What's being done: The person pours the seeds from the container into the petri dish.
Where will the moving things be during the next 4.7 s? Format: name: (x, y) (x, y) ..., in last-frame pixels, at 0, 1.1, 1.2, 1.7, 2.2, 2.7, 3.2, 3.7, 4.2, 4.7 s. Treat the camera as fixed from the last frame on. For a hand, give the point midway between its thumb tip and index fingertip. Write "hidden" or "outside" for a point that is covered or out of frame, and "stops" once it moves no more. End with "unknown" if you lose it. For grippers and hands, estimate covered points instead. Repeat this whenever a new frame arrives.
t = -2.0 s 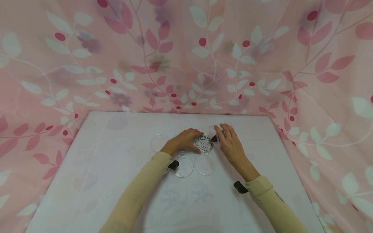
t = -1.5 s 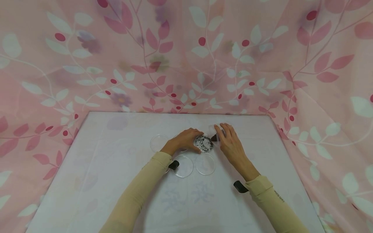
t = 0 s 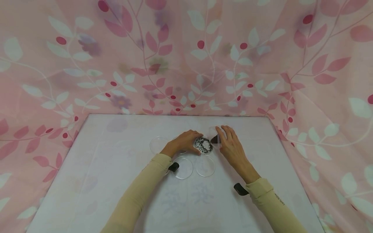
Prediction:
translucent square plastic seed container: (216, 137) (213, 139) (213, 139) (211, 139) (213, 139) (212, 140) (208, 138) (199, 136) (194, 137) (193, 138)
left hand: (201, 145) (188, 143) (186, 144) (179, 146) stops
right hand: (218, 138) (218, 139) (218, 140) (217, 140) (218, 140) (216, 140) (212, 138) (202, 135) (197, 136) (194, 138)

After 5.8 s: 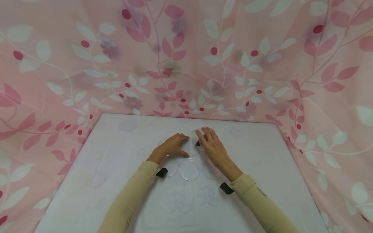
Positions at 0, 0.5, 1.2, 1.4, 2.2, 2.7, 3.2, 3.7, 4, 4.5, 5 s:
translucent square plastic seed container: (199, 140) (199, 141) (200, 140) (200, 140) (200, 141) (200, 141) (199, 142) (198, 142) (196, 141) (196, 141) (191, 137)
left hand: (188, 148) (188, 148) (188, 148) (188, 148) (188, 148) (188, 148) (184, 147) (168, 146) (162, 147) (163, 148) (165, 147)

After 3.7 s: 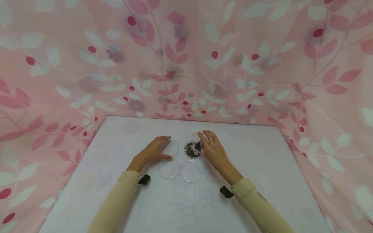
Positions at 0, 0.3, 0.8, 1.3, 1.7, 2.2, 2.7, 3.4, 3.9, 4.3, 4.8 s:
translucent square plastic seed container: (199, 143) (198, 143) (198, 142) (193, 139) (185, 136) (181, 137) stops
right hand: (202, 141) (201, 142) (202, 142) (195, 137) (187, 135) (182, 134) (179, 133) stops

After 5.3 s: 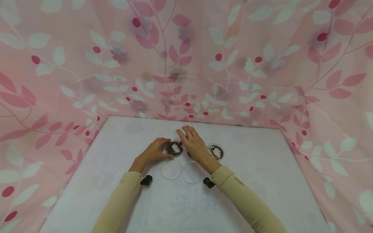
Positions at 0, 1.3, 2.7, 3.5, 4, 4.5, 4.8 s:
translucent square plastic seed container: (183, 139) (183, 139) (185, 138) (203, 137) (224, 144) (241, 151) (246, 156)
right hand: (181, 135) (181, 136) (187, 138) (204, 138) (224, 143) (242, 153) (249, 159)

